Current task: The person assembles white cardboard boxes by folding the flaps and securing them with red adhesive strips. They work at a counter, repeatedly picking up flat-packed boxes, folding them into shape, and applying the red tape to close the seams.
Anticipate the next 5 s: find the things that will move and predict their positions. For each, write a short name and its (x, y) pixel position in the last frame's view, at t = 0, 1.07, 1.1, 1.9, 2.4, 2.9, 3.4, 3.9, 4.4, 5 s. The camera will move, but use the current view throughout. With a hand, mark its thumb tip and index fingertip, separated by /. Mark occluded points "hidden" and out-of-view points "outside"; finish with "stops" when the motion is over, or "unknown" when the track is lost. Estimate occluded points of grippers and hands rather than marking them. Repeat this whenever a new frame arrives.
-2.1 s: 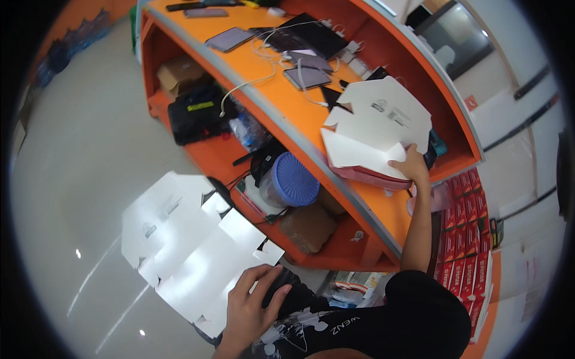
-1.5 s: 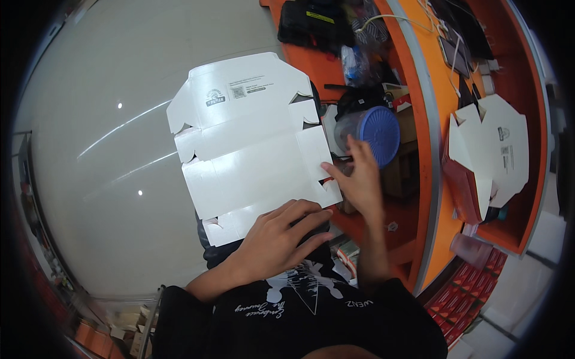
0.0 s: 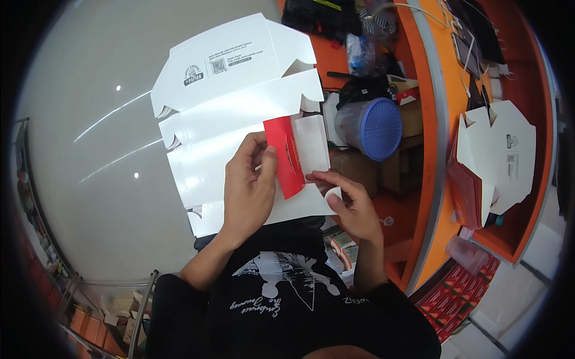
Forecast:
white cardboard box blank: (244, 130) (245, 131) (243, 131) (241, 152) (240, 152) (244, 157) (495, 108) (480, 155) (484, 158) (496, 154)
white cardboard box blank: hidden hidden hidden (236, 78) (236, 78) (236, 78) (236, 78) (236, 78) (236, 78) (250, 127)
left hand: (273, 146)/(280, 139) (301, 167)/(302, 153) (304, 169)/(303, 151) (308, 178)/(304, 151) (307, 180)/(304, 152) (304, 188)/(280, 147) (300, 256)/(242, 220) (296, 241)/(246, 182) (295, 229)/(252, 171) (270, 184)/(263, 159)
right hand: (320, 199)/(318, 173) (307, 173)/(309, 149) (308, 172)/(307, 148) (305, 153)/(305, 146) (301, 144)/(301, 142) (300, 156)/(301, 146) (526, 164)/(528, 161) (471, 192)/(487, 190) (484, 193)/(495, 196) (314, 158)/(328, 138)

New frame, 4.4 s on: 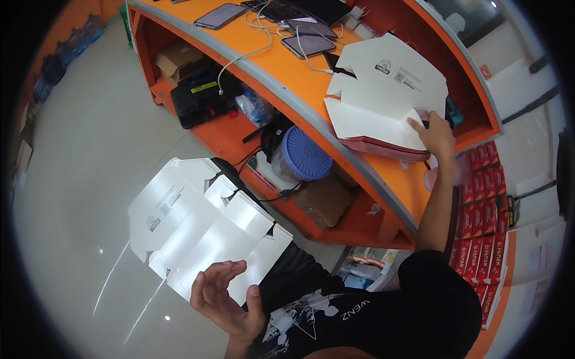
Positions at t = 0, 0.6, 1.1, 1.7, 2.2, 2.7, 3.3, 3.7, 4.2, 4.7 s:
white cardboard box blank: (209, 231) (198, 235) (188, 250) (190, 250) (182, 247) (187, 243) (187, 241) (185, 241) (185, 242) (196, 250)
left hand: (254, 285)/(196, 268) (229, 265)/(211, 254) (240, 232)/(237, 223) (236, 227)/(238, 226) (215, 237)/(218, 231) (226, 239)/(226, 234) (233, 228)/(239, 226) (231, 229)/(237, 225) (249, 237)/(235, 225) (263, 243)/(251, 227)
right hand: (412, 122)/(426, 112) (259, 222)/(258, 200) (257, 242)/(244, 229) (264, 257)/(250, 231) (295, 259)/(284, 237) (264, 227)/(259, 218) (267, 248)/(256, 239) (263, 253)/(249, 246) (252, 240)/(242, 229) (239, 188)/(239, 185)

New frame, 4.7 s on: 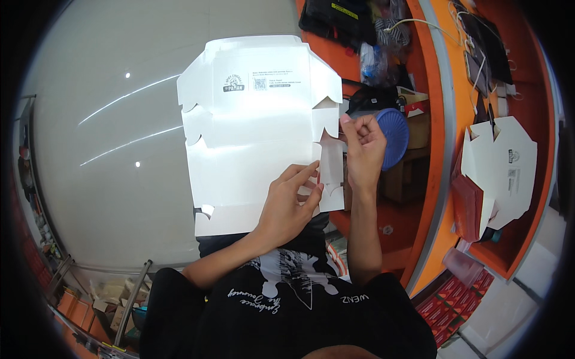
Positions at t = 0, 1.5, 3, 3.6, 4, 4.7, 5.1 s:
white cardboard box blank: (261, 139) (267, 155) (486, 162) (483, 171) (498, 173) stops
white cardboard box blank: hidden (275, 133) (275, 133) (275, 133) (275, 133) (271, 131) (258, 123)
left hand: (321, 185)/(320, 161) (313, 187)/(311, 160) (296, 237)/(313, 220) (321, 225)/(339, 207) (323, 226)/(336, 207) (294, 192)/(296, 171) (304, 152)/(311, 152)
right hand: (343, 120)/(343, 118) (308, 167)/(313, 166) (475, 201)/(489, 202) (467, 201)/(483, 204) (483, 206)/(501, 212) (339, 162)/(348, 145) (320, 196)/(319, 171)

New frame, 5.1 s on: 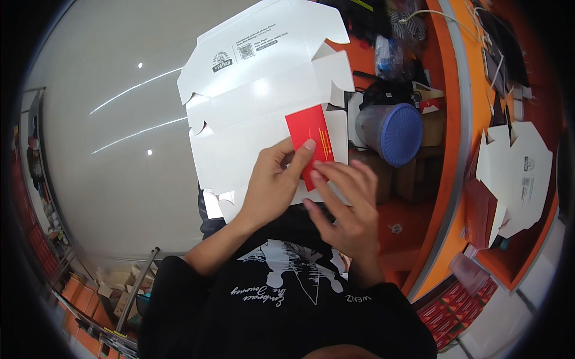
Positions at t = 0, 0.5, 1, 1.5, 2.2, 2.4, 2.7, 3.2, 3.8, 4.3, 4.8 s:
white cardboard box blank: (265, 112) (270, 113) (269, 115) (267, 116) (271, 123) (276, 124) (276, 123) (272, 132) (265, 140) (269, 142) hidden
left hand: (314, 144)/(321, 145) (329, 145)/(332, 159) (334, 148)/(338, 157) (333, 154)/(337, 163) (331, 177)/(332, 160) (332, 177)/(332, 162) (334, 181)/(333, 165) (326, 174)/(328, 156) (325, 174)/(330, 155) (338, 196)/(339, 165) (363, 266)/(383, 239)
right hand: (328, 192)/(329, 165) (338, 187)/(345, 176) (331, 185)/(334, 165) (327, 177)/(337, 157) (370, 124)/(358, 115) (357, 118)/(353, 116) (349, 119)/(351, 117) (332, 153)/(335, 147) (330, 157)/(331, 154) (329, 159)/(335, 158) (539, 205)/(541, 205)

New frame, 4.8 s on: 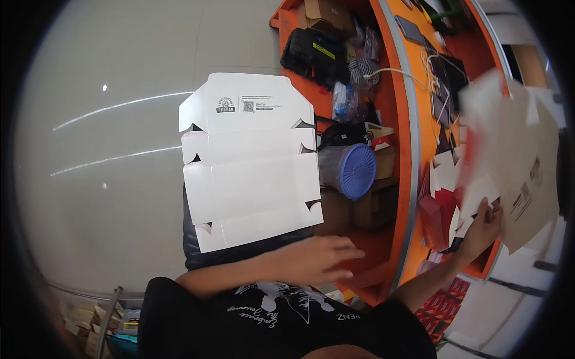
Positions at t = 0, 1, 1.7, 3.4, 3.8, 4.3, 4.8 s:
white cardboard box blank: (508, 162) (464, 189) (458, 189) stops
white cardboard box blank: (252, 162) (252, 162) (252, 162) (235, 154) (239, 153) (238, 155) (229, 151)
left hand: (347, 275)/(358, 253) (324, 232)/(325, 220) (306, 217)/(309, 201) (275, 157)/(282, 169) (283, 170)/(276, 190) (286, 184)/(287, 185) (280, 185)/(280, 187)
right hand: (485, 201)/(489, 200) (446, 226)/(457, 229) (315, 190)/(335, 172) (305, 216)/(306, 208) (289, 211)/(292, 197) (288, 205)/(292, 177) (460, 208)/(474, 185)

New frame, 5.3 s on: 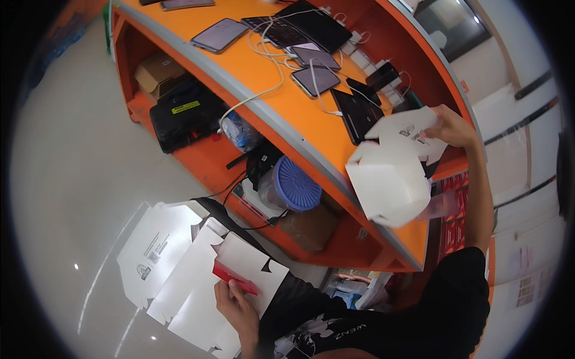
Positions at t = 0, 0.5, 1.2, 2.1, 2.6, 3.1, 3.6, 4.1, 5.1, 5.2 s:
white cardboard box blank: (395, 166) (400, 209) (401, 209) (400, 208) (399, 208) (404, 145) (413, 166) stops
white cardboard box blank: (193, 278) (189, 278) (190, 280) (190, 278) (189, 277) (199, 280) (201, 288) (206, 290) (207, 295) (208, 296)
stack of folded red and white boxes: (391, 180) (395, 209) (396, 210) (394, 208) (393, 208) (389, 177) (396, 194) stops
left hand: (230, 281)/(238, 285) (228, 283)/(234, 282) (228, 282)/(234, 284) (230, 281)/(236, 284) (230, 282)/(236, 284) (239, 282)/(240, 283) (250, 288)/(245, 282) (276, 287)/(249, 274) (260, 283)/(247, 273) (261, 283)/(247, 273)
right hand: (425, 138)/(419, 123) (430, 162)/(420, 153) (426, 162)/(417, 152) (426, 161)/(419, 150) (425, 162)/(418, 149) (430, 134)/(433, 102) (282, 258)/(280, 237) (228, 236)/(226, 232) (237, 269)/(239, 267) (239, 271)/(241, 269)

